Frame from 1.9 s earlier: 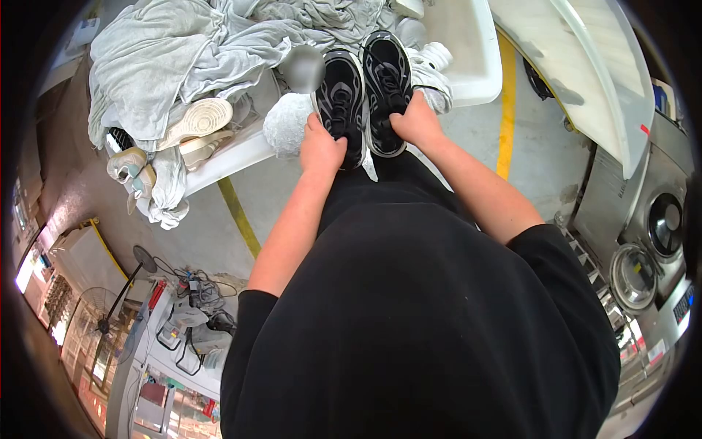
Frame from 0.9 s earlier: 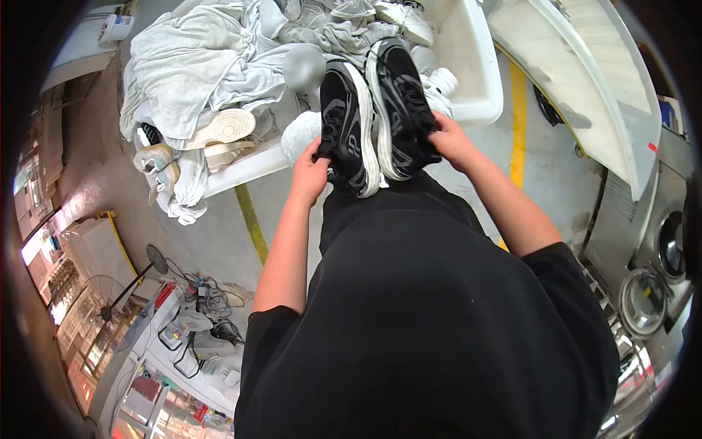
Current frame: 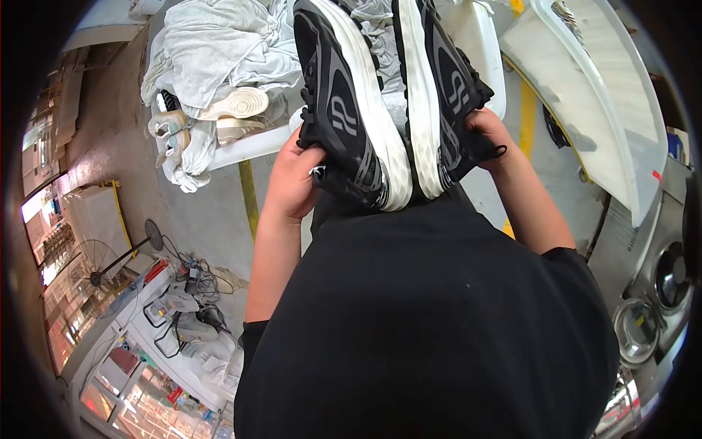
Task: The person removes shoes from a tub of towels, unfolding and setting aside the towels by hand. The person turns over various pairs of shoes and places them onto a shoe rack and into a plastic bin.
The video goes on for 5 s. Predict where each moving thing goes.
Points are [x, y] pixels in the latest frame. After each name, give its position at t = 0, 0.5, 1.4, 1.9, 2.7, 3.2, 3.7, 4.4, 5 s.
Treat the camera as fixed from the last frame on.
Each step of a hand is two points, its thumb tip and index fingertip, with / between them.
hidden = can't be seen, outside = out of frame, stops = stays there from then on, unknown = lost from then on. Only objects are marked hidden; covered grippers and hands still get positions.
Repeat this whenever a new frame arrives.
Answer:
black sneaker with white sole: [351, 108] [375, 114] [378, 109] [378, 108] [373, 112] [374, 111] [368, 115] [334, 98] [320, 96]
black sneaker with white sole: [441, 93] [449, 105] [457, 104] [452, 107] [447, 108] [447, 109] [449, 107] [432, 95] [417, 97]
left hand: [326, 149]/[334, 121] [354, 152]/[361, 127] [367, 191]/[373, 147] [368, 193]/[375, 146] [359, 197]/[368, 151] [357, 203]/[371, 158] [351, 215]/[368, 166] [305, 189]/[317, 127] [324, 173]/[277, 116]
right hand: [462, 125]/[446, 109] [470, 129]/[454, 115] [479, 129]/[457, 109] [475, 129]/[453, 111] [471, 129]/[447, 111] [475, 139]/[448, 115] [476, 149]/[448, 123] [483, 139]/[461, 102] [442, 131]/[420, 103]

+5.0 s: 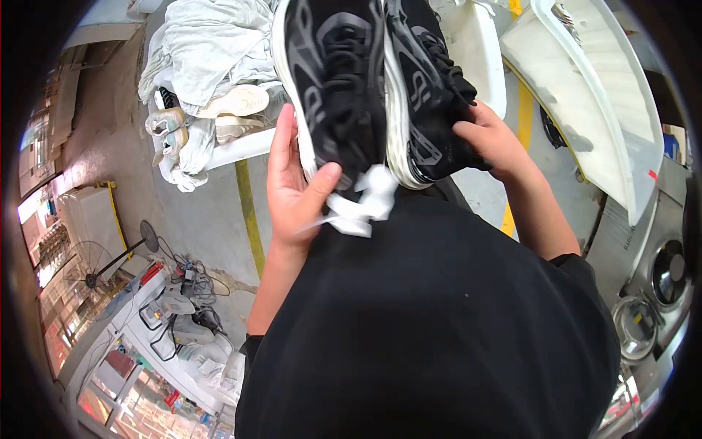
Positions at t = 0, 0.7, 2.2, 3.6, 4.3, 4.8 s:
black sneaker with white sole: [335, 88] [378, 108] [311, 109] [386, 217] [485, 328] [491, 368]
black sneaker with white sole: [428, 93] [431, 98] [386, 90] [426, 227] [481, 346] [485, 382]
left hand: [338, 166]/[289, 107] [370, 198]/[331, 113] [260, 143]/[336, 99] [382, 197]/[410, 215] [495, 315]/[493, 326] [491, 326]/[483, 309]
right hand: [453, 127]/[430, 100] [443, 134]/[422, 110] [439, 146]/[430, 94] [378, 285]/[398, 250] [467, 354]/[463, 342] [478, 372]/[480, 372]

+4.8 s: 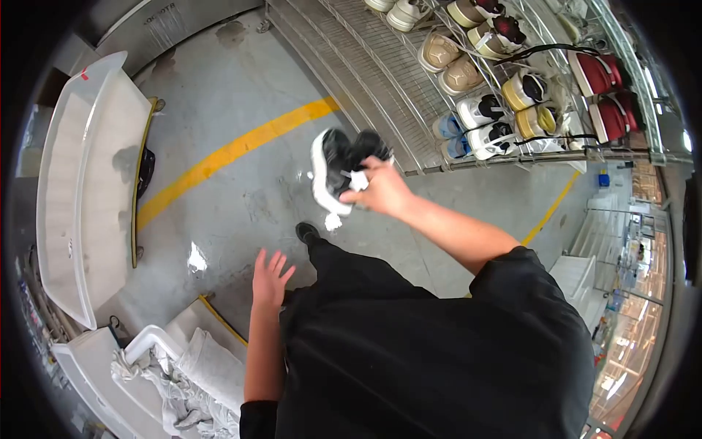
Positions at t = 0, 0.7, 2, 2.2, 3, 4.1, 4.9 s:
light grey towel: hidden hidden hidden hidden [183, 351] outside outside
left hand: [260, 254]/[266, 249] [265, 369]/[255, 369] [265, 432]/[264, 432] [255, 425]/[256, 426] [249, 417]/[251, 417] outside outside
right hand: [347, 202]/[354, 182] [407, 79]/[431, 74] [178, 376]/[174, 371] [170, 370]/[168, 364] [173, 352]/[164, 335] outside outside

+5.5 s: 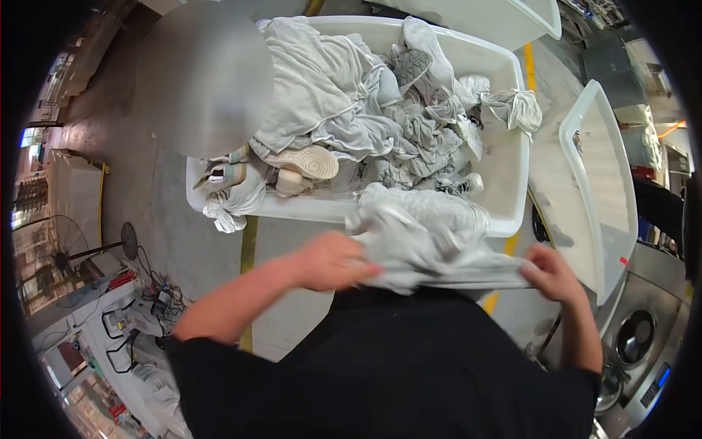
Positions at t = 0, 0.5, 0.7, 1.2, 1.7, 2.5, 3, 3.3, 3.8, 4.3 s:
light grey towel: [428, 255] [429, 244] [429, 201] [416, 213] [428, 185] [451, 143] [506, 210] [466, 146] [474, 214] [474, 214]
white sneaker: hidden hidden hidden hidden hidden hidden [387, 205] [387, 205] [387, 173] [387, 160]
left hand: [374, 276]/[357, 277] [339, 198]/[344, 196] [381, 145]/[365, 145] [375, 239]/[349, 227] [370, 165]/[353, 160] [329, 90]/[330, 70] [348, 56]/[359, 29] [362, 135]/[362, 108] [354, 256]/[351, 243] [390, 169]/[376, 155]
right hand: [521, 271]/[522, 265] [536, 249]/[537, 238] [501, 172]/[507, 163] [478, 223]/[481, 224] [504, 187]/[501, 184] [615, 147]/[610, 138] [678, 175]/[673, 154] [630, 189]/[628, 179] [500, 273]/[502, 263] [451, 159]/[454, 145]

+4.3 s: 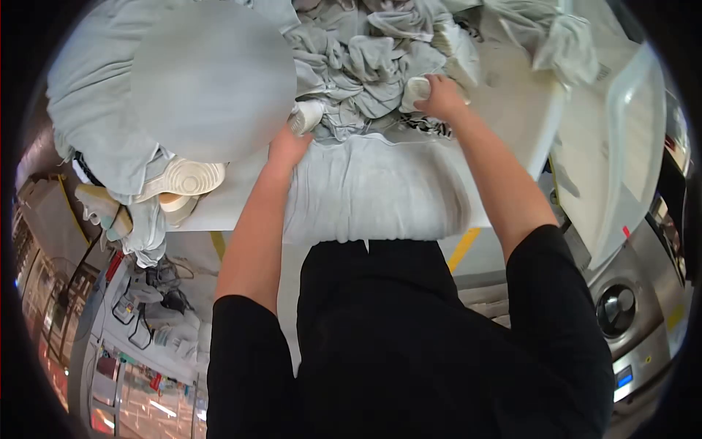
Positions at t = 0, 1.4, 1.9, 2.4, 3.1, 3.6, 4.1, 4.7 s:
white sneaker: [306, 116] [369, 251] [392, 256] [394, 232] [396, 231] [392, 240] [390, 236] [393, 241]
white sneaker: [417, 94] [362, 266] [347, 232] [347, 224] [349, 225] [345, 235] [354, 214] [361, 213]
left hand: [312, 131]/[288, 109] [349, 305]/[322, 253] [361, 303]/[353, 272] [362, 266]/[321, 224] [341, 273]/[325, 232] [339, 285]/[319, 247] [388, 278]/[326, 217] [373, 261]/[339, 217]
right hand: [419, 101]/[427, 75] [359, 286]/[385, 252] [402, 293]/[413, 255] [398, 267]/[424, 231] [378, 273]/[423, 239] [375, 283]/[415, 258] [399, 270]/[415, 241] [399, 278]/[415, 246]

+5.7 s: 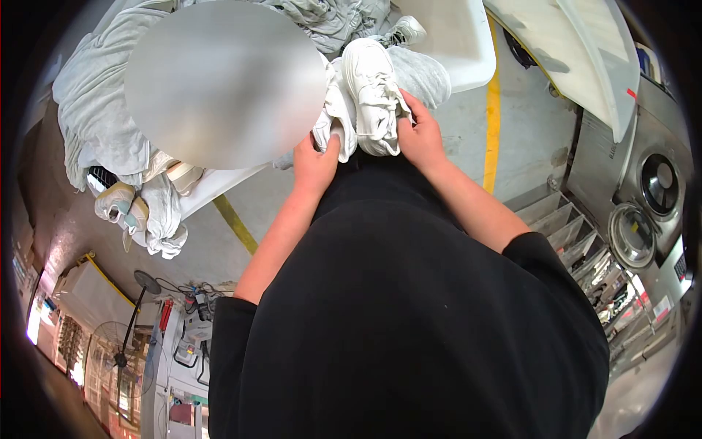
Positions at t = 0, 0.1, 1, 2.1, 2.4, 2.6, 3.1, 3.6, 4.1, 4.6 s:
white sneaker: [373, 97] [369, 92] [358, 91] [502, 228] [529, 256] [533, 281] hidden hidden hidden hidden
white sneaker: [336, 112] [332, 110] [321, 108] [478, 245] [498, 267] [508, 287] hidden hidden hidden hidden
left hand: [338, 139]/[302, 107] [332, 137]/[303, 110] [318, 132]/[300, 117] [465, 227]/[468, 204] [475, 238]/[473, 224] [475, 242]/[469, 228] [481, 245]/[472, 234] [553, 316]/[555, 307] [564, 320]/[577, 306] unknown
right hand: [401, 118]/[396, 92] [392, 117]/[392, 92] [347, 173]/[341, 146] [535, 258]/[514, 236] [537, 272]/[532, 261] [534, 290]/[533, 283] unknown

